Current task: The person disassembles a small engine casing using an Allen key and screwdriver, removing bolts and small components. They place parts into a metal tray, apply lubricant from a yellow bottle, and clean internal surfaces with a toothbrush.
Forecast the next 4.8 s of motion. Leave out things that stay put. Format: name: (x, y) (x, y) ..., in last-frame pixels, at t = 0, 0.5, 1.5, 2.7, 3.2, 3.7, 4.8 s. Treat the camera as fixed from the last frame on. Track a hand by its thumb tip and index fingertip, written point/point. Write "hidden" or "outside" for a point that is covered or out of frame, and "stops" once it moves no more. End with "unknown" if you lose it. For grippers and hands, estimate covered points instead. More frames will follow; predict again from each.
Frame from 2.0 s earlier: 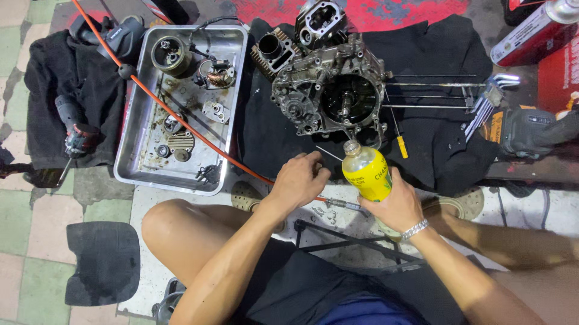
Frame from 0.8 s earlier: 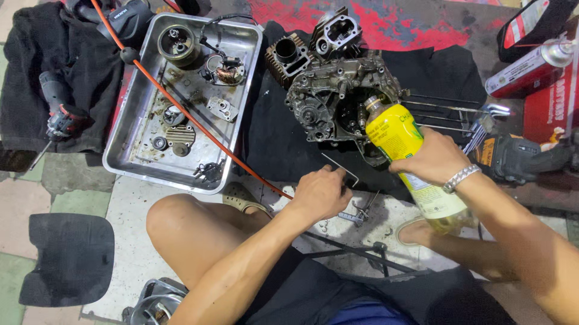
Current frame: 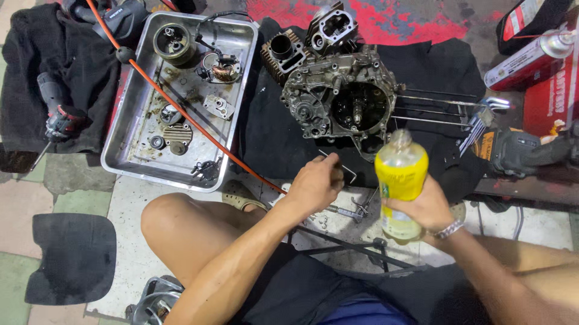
yellow-labelled plastic bottle: (401, 185) (379, 198) (379, 199) (535, 48) (451, 54) hidden hidden
left hand: (343, 183)/(339, 167) (359, 180)/(348, 177) (354, 185)/(348, 178) (337, 236)/(339, 215) (325, 228)/(330, 214) (302, 222)/(290, 204) (181, 307)/(174, 311)
right hand: (384, 204)/(394, 179) (370, 223)/(383, 188) (373, 224)/(383, 193) (513, 50)/(537, 30) (444, 62)/(462, 40) (286, 191)/(287, 176) outside

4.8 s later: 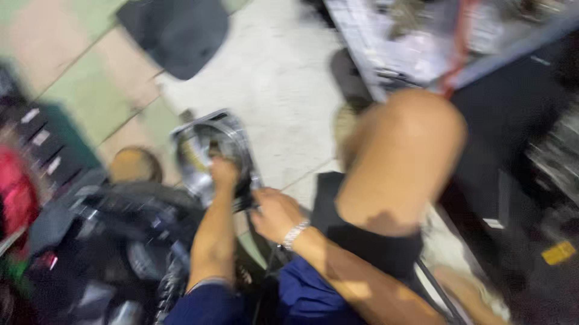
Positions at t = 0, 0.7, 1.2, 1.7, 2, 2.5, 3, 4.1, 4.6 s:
left hand: (232, 156)/(225, 152) outside (517, 268)/(525, 257) (506, 264)/(512, 256) (502, 268)/(509, 260) (498, 277)/(500, 267) (496, 280)/(491, 268) (503, 258)/(506, 251) (503, 260)/(504, 253)
right hand: (255, 212)/(255, 195) outside outside outside outside outside outside outside outside

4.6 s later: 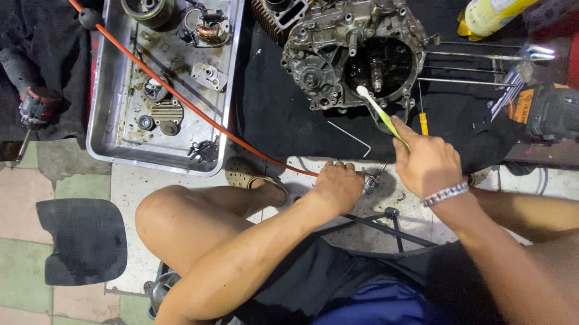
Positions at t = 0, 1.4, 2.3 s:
green and white toothbrush: (385, 117) (384, 105) (370, 111)
right hand: (396, 143)/(391, 117) (396, 129)/(394, 102) (379, 131)/(377, 112)

